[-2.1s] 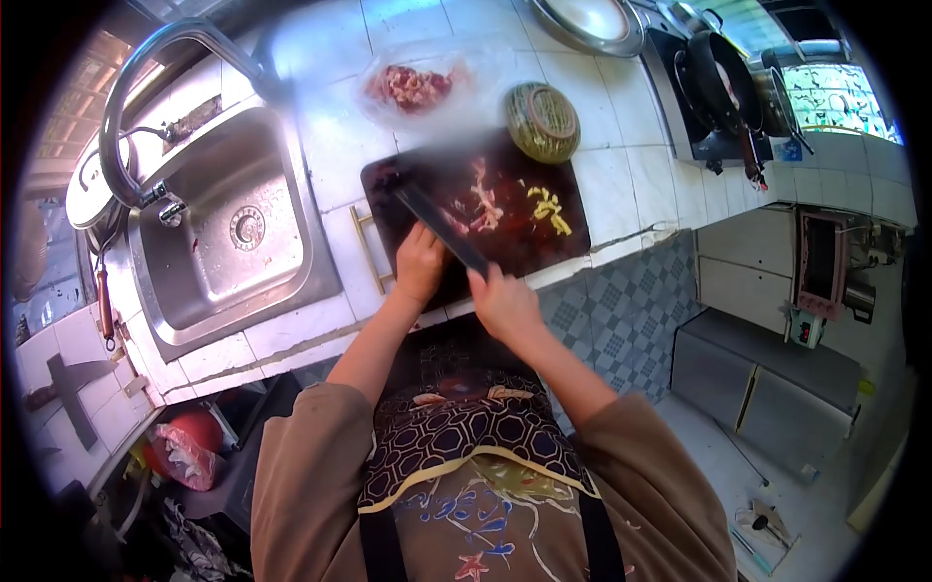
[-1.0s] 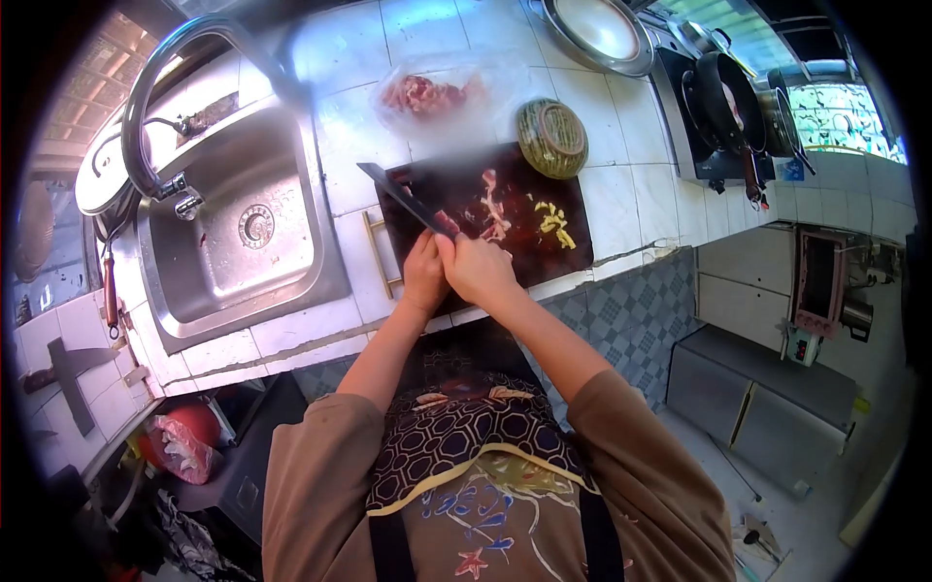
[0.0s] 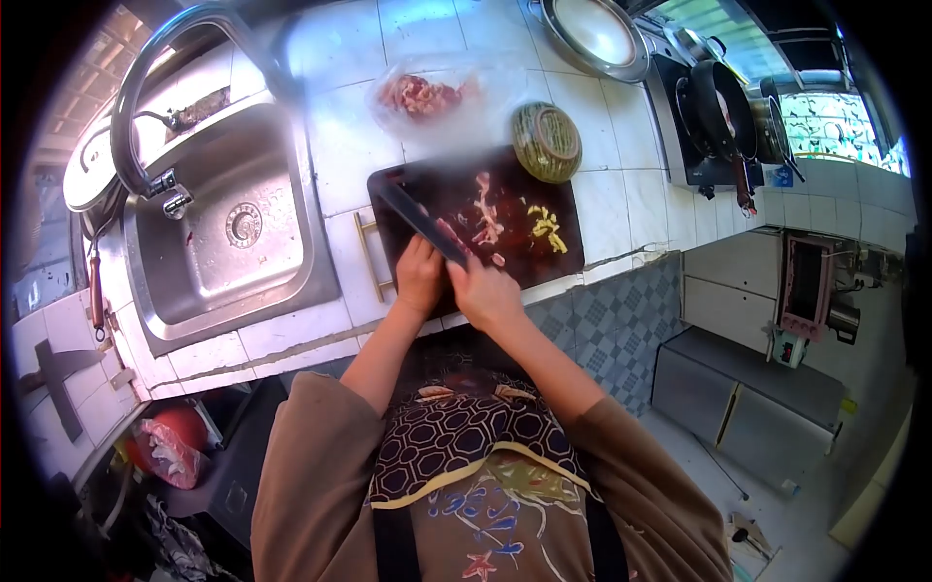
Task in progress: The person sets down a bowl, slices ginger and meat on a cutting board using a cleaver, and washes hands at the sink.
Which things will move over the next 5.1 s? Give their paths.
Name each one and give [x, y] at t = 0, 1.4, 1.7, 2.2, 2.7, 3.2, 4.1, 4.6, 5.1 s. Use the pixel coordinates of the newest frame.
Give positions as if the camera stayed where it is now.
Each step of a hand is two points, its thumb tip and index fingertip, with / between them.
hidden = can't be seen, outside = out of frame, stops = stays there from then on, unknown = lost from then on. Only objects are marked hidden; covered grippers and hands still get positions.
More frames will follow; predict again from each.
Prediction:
dark steel cleaver: [422, 223] [416, 223] [455, 261] [434, 241] [426, 233] [458, 256] [484, 223] [490, 184] [560, 207]
chunk of raw meat: [441, 233] hidden [437, 240] [439, 243] [441, 247] [443, 251] [439, 243] [444, 244] [450, 256]
left hand: [447, 255]/[448, 234] [443, 261]/[448, 242] [444, 259]/[447, 243] [445, 258]/[447, 243] [444, 258]/[446, 240] [446, 258]/[446, 243] [444, 261]/[448, 252] [471, 262]/[469, 255] [446, 204]/[441, 188]
right hand: [455, 265]/[470, 263] [452, 265]/[467, 272] [485, 304]/[502, 308] [466, 285]/[488, 293] [455, 270]/[475, 274] [487, 295]/[504, 288] [505, 248]/[509, 258] [527, 242]/[517, 270] [574, 278]/[547, 299]

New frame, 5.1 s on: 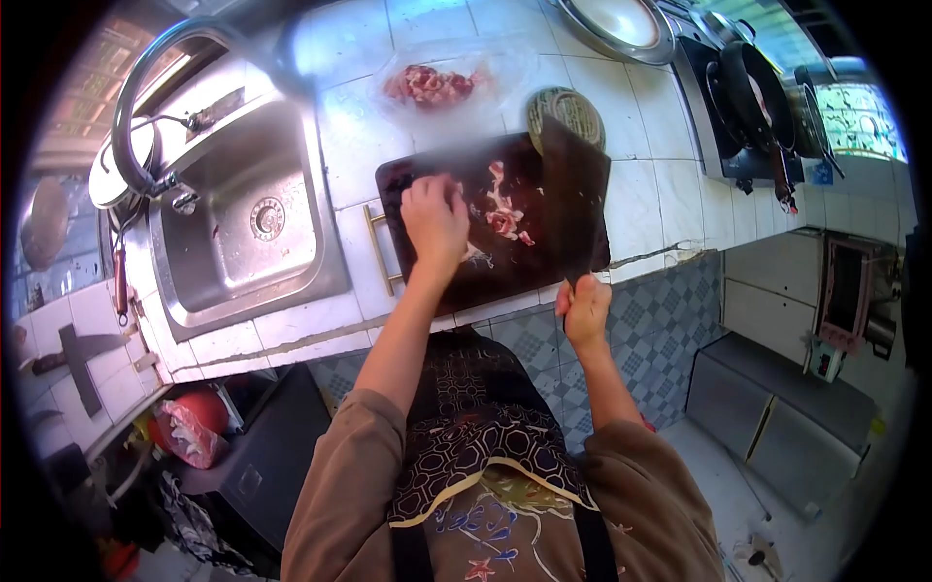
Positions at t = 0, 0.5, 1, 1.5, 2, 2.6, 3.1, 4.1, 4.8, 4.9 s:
dark steel cleaver: [574, 196] [567, 279] [554, 279] [508, 245] [500, 112] [470, 267] [492, 267] [465, 259] [461, 244] [452, 265]
chunk of raw meat: [467, 250] [467, 250] [467, 250] [467, 250] [467, 250] [453, 244] [457, 241] [454, 242] [459, 261] [453, 264]
bunch of raw meat slices: [504, 215] [504, 215] [493, 222] [480, 205] [436, 93] hidden hidden hidden hidden hidden
left hand: [454, 195]/[449, 179] [509, 171]/[507, 162] [490, 233]/[489, 202] [495, 217]/[488, 194] [425, 76]/[423, 70] [452, 264]/[454, 247] [448, 259]/[449, 243] [457, 259]/[456, 237] [448, 283]/[447, 269] [454, 282]/[452, 264]
right hand: [588, 275]/[561, 298] [581, 340]/[563, 366] [580, 312]/[553, 341] [538, 280]/[504, 305] [529, 149]/[509, 210] [510, 309]/[522, 300] [525, 308]/[528, 308] [504, 297]/[526, 284] [510, 279]/[522, 277] [506, 296]/[524, 290]

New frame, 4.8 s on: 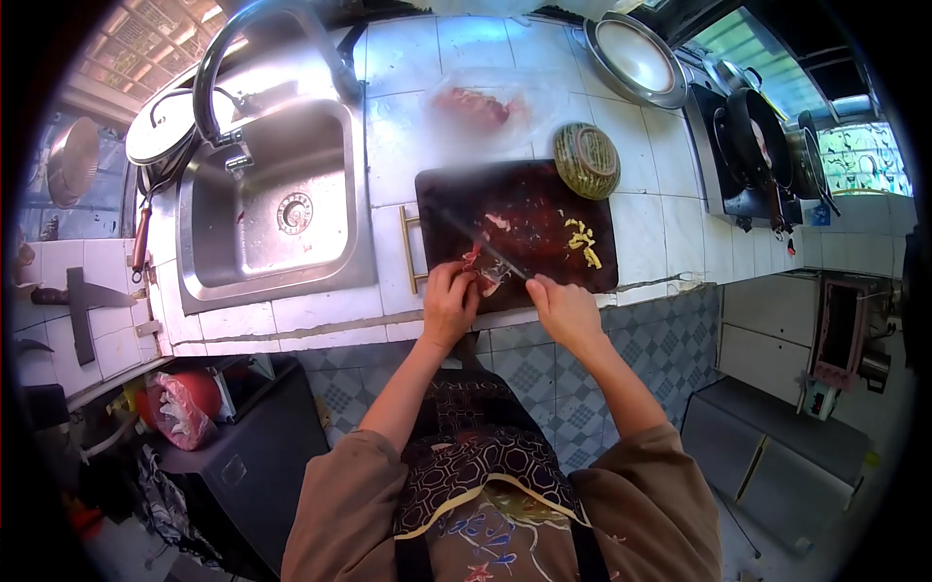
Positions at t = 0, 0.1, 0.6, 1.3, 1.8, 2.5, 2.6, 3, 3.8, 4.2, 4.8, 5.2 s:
dark steel cleaver: [489, 249] [479, 266] [420, 236] [523, 258] [525, 247] [507, 256] [506, 255] [526, 236] [501, 271] [469, 239] [456, 220] [457, 216]
chunk of raw meat: [482, 269] [477, 271] [468, 254] [483, 264] [461, 236] [451, 232] [449, 232] [469, 233] [480, 254] [483, 246] hidden hidden
left hand: [472, 285]/[473, 270] [478, 285]/[479, 266] [481, 286]/[480, 266] [475, 268]/[477, 256] [466, 235]/[473, 238] [461, 244]/[459, 256] [455, 243]/[454, 250] [483, 256]/[482, 229] [486, 269]/[498, 254] [485, 271]/[498, 250] [485, 260]/[497, 240] [484, 256]/[493, 235]
right hand: [532, 282]/[540, 285] [527, 298]/[542, 297] [462, 264]/[482, 269] [557, 294]/[560, 321] [551, 292]/[551, 317] [535, 302]/[539, 319] [533, 304]/[538, 322] [549, 287]/[546, 312] [533, 316]/[543, 303] [496, 290]/[522, 279] [485, 266]/[511, 255] [484, 260]/[511, 248]

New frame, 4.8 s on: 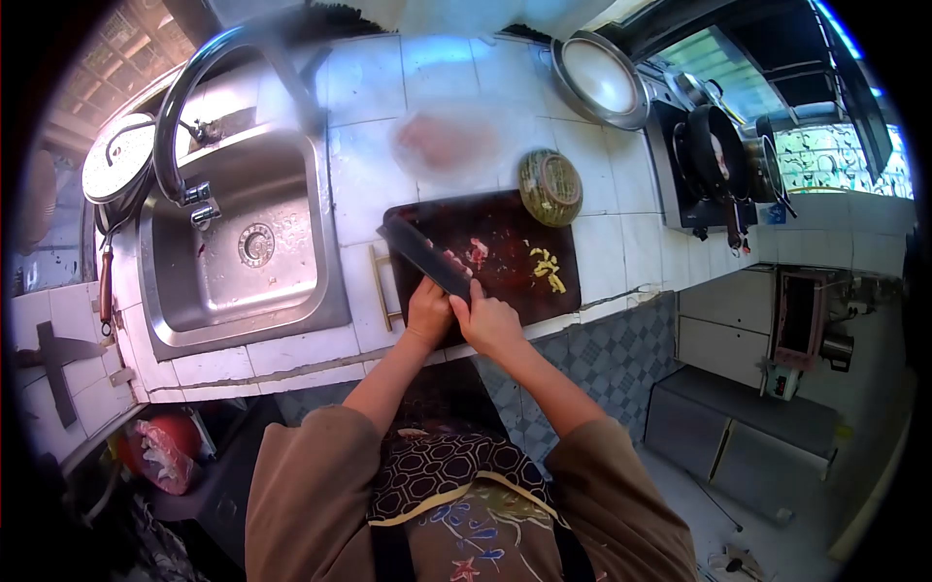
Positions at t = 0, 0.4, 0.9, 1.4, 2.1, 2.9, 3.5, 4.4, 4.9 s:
dark steel cleaver: [427, 258] [427, 254] [425, 251] [469, 286] [455, 281] [472, 292] [491, 258] [419, 252] [405, 233]
left hand: [456, 296]/[467, 276] [455, 291]/[464, 271] [457, 289]/[464, 268] [457, 288]/[460, 276] [451, 289]/[457, 270] [459, 289]/[465, 273] [457, 287]/[459, 276] [447, 285]/[454, 268] [445, 284]/[450, 267]
right hand: [458, 303]/[480, 288] [457, 298]/[480, 281] [456, 288]/[474, 281] [505, 323]/[512, 314] [484, 323]/[503, 308] [491, 322]/[508, 313] [517, 295]/[513, 303] [453, 289]/[472, 282] [438, 270]/[454, 276]

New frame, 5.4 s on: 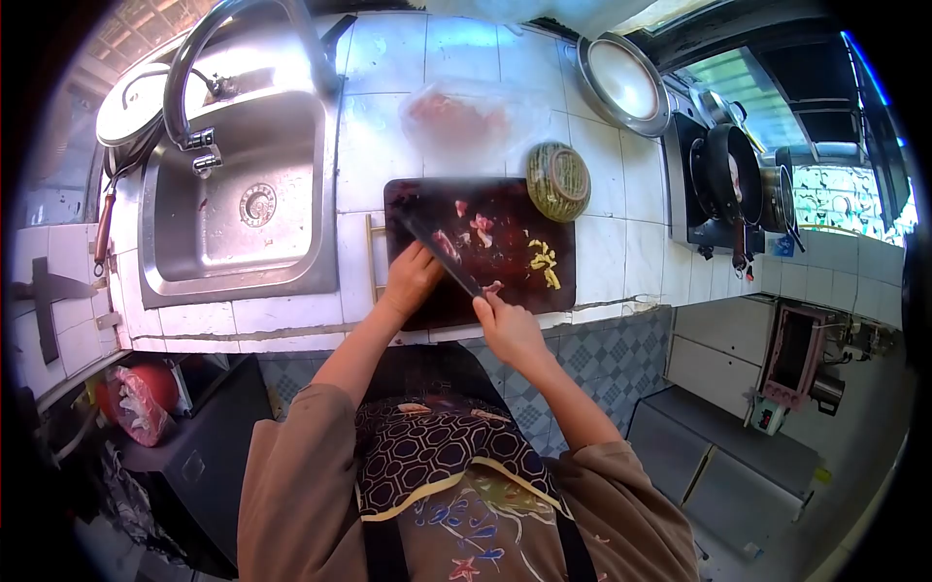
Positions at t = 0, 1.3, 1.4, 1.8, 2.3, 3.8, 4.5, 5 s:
dark steel cleaver: [443, 255] [414, 205] [426, 224] [427, 219] [445, 260] [464, 246] [411, 220] [414, 217]
right hand: [478, 301]/[490, 298] [436, 249]/[452, 261] [444, 266]/[460, 275] [449, 263]/[458, 277] [471, 304]/[485, 311] [482, 287]/[486, 297] [436, 262]/[452, 270] [441, 258]/[452, 268]

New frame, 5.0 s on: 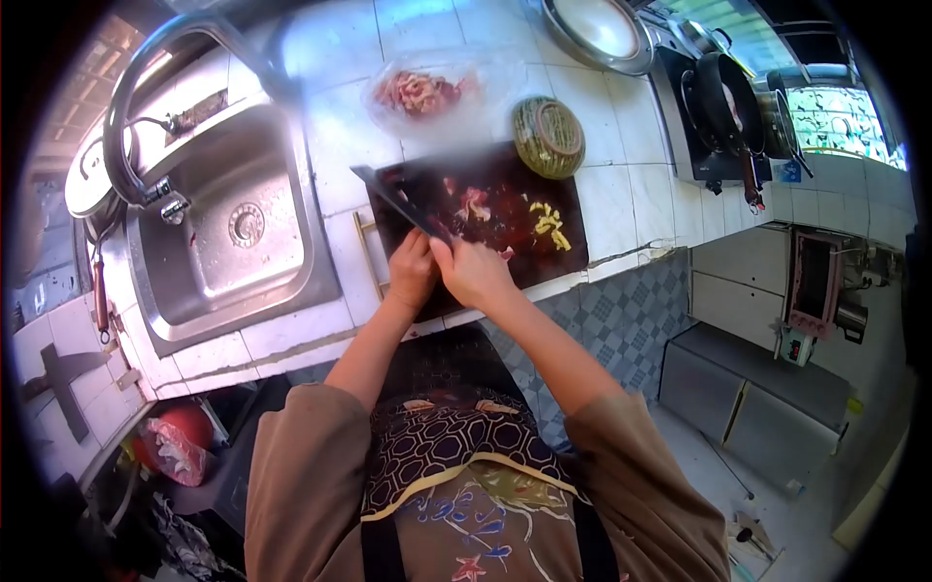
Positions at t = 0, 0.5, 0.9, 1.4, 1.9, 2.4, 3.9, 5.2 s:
dark steel cleaver: [402, 205] [411, 211] [391, 203] [468, 243] [421, 226] [402, 208] [439, 242] [390, 206]
right hand: [438, 243]/[453, 250] [444, 252]/[459, 257] [424, 245]/[452, 250] [492, 270]/[499, 289] [460, 262]/[475, 274] [445, 250]/[455, 257] [481, 280]/[492, 296] [432, 241]/[453, 258]

